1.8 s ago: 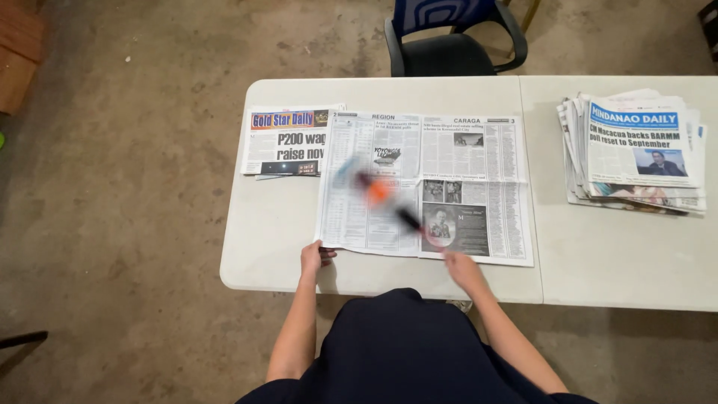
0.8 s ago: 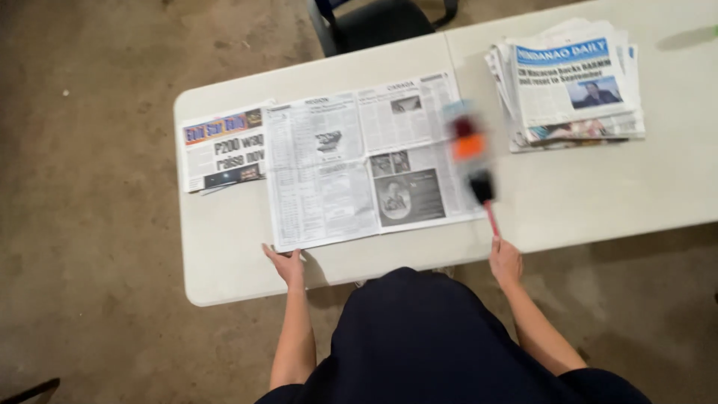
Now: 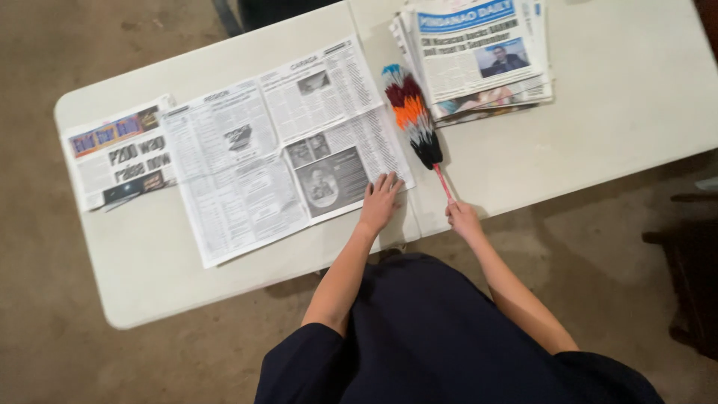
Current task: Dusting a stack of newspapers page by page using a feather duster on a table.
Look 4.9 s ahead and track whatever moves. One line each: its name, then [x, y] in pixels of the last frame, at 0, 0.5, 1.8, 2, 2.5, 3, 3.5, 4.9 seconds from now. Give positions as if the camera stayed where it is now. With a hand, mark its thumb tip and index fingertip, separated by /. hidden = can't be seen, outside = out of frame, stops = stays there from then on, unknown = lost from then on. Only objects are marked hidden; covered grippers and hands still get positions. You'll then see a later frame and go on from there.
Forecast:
multicolored feather duster with red handle: [420, 132] [412, 131] [410, 129] [410, 128] [444, 89] [400, 99] [361, 133] [287, 202]
open black-and-white newspaper: [282, 150] [271, 153] [286, 152] [285, 156] [287, 159] [314, 148] [306, 155] [290, 158]
left hand: [398, 205]/[401, 181] [392, 185]/[393, 177] [362, 157]/[360, 155] [368, 159]/[360, 163] [363, 164]/[362, 160] [258, 191]/[258, 193] [243, 265]/[244, 266] [235, 264]/[242, 265]
right hand: [449, 200]/[447, 215] [449, 193]/[448, 211] [443, 189]/[442, 207] [443, 190]/[442, 207] [449, 175]/[443, 195] [420, 175]/[416, 193] [384, 194]/[381, 210] [350, 234]/[358, 238]

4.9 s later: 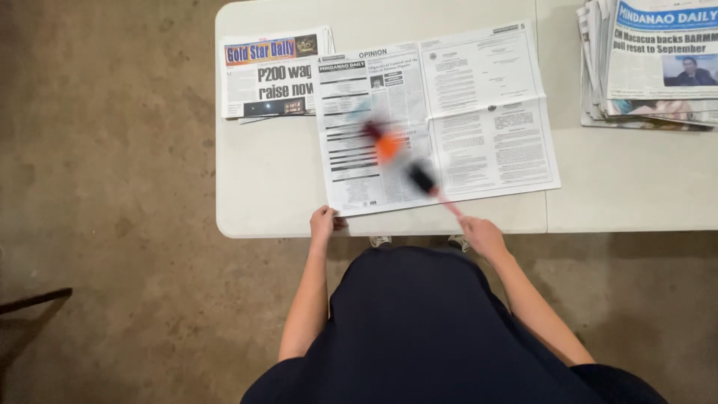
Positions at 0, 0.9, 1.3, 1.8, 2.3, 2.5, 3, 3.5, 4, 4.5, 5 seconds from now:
multicolored feather duster with red handle: [405, 163] [551, 108] [577, 159] [557, 149] [561, 154] [560, 154] [563, 139] [562, 133] [575, 127] [495, 149] [435, 141]
open black-and-white newspaper: [427, 119] [435, 124] [445, 129] [445, 129] [445, 129] [445, 129] [457, 124] [445, 125] [439, 125] [425, 137] [424, 140]
left hand: [333, 209]/[339, 212] [331, 209]/[336, 216] [353, 196]/[347, 193] [514, 204]/[516, 187] [515, 195]/[516, 192] [520, 193]/[518, 190] [526, 206]/[525, 195] [515, 188]/[512, 185] [397, 161]/[396, 156] [325, 224]/[330, 212] [330, 221]/[333, 222]
right hand: [464, 214]/[467, 220] [526, 184]/[521, 195] [567, 237]/[561, 242] [583, 224]/[573, 228] [582, 227]/[572, 231] [581, 228]/[570, 232] [576, 214]/[569, 220] [574, 210]/[565, 214] [584, 205]/[573, 219] [531, 210]/[528, 223] [500, 189]/[501, 198]

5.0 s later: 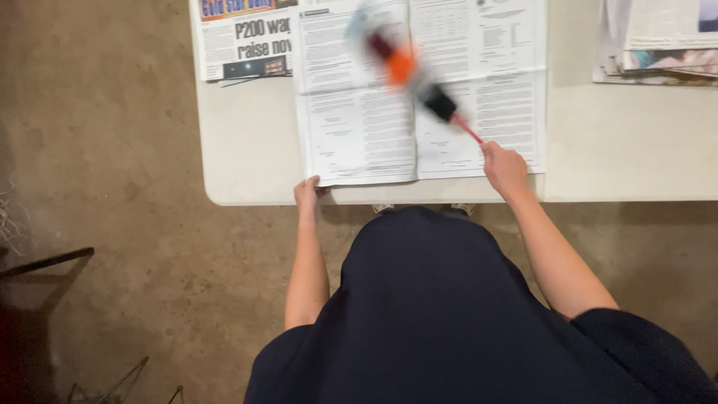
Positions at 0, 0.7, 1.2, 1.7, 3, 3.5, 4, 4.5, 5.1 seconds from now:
multicolored feather duster with red handle: [421, 86] [400, 102] [464, 60] [539, 64] [548, 119] [552, 115] [542, 106] [570, 48] [583, 49]
open black-and-white newspaper: [413, 85] [409, 81] [408, 85] [405, 84] [400, 84] [400, 84] [406, 85] [419, 87] [428, 87]
left hand: [315, 175]/[319, 177] [304, 167]/[317, 172] [303, 169]/[315, 171] [299, 168]/[309, 173] [482, 173]/[485, 162] [489, 172]/[484, 164] [487, 160]/[485, 158] [496, 159]/[494, 154] [530, 149]/[526, 143]
right hand: [488, 141]/[491, 151] [455, 155]/[457, 161] [462, 141]/[462, 151] [503, 145]/[496, 158] [560, 194]/[555, 196] [569, 188]/[562, 191] [551, 180]/[549, 194] [532, 140]/[554, 149] [533, 145]/[560, 150]

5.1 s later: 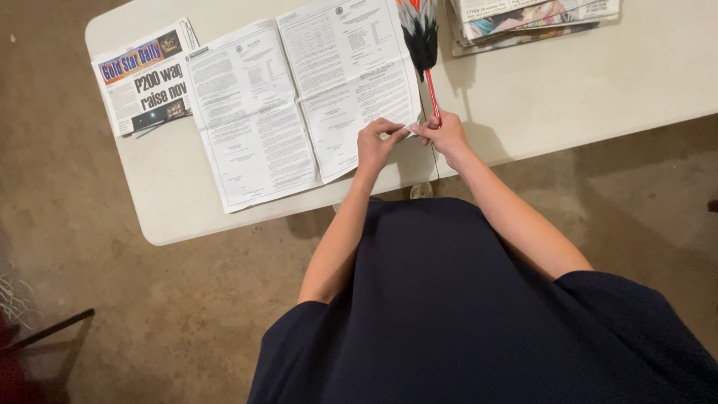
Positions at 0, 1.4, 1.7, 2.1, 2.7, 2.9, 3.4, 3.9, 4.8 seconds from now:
multicolored feather duster with red handle: [420, 31] [375, 70] [286, 173] [268, 165] [288, 90] [278, 140] [295, 137] [355, 164] [448, 103]
open black-and-white newspaper: [298, 100] [302, 107] [302, 109] [302, 111] [289, 106] [291, 106] [290, 102] [288, 104] [284, 109]
left hand: [406, 132]/[403, 127] [219, 208]/[220, 213] [225, 209]/[231, 212] [224, 206]/[234, 210] [212, 200]/[226, 207] [212, 200]/[226, 207] [208, 198]/[221, 205] [210, 207]/[199, 206] [366, 175]/[366, 171]
right hand: [413, 127]/[437, 126] [410, 134]/[417, 143] [365, 177]/[369, 176] [339, 167]/[345, 169] [336, 156]/[338, 157] [339, 169]/[349, 179] [359, 158]/[370, 164] [418, 198]/[422, 199] [463, 177]/[467, 175]

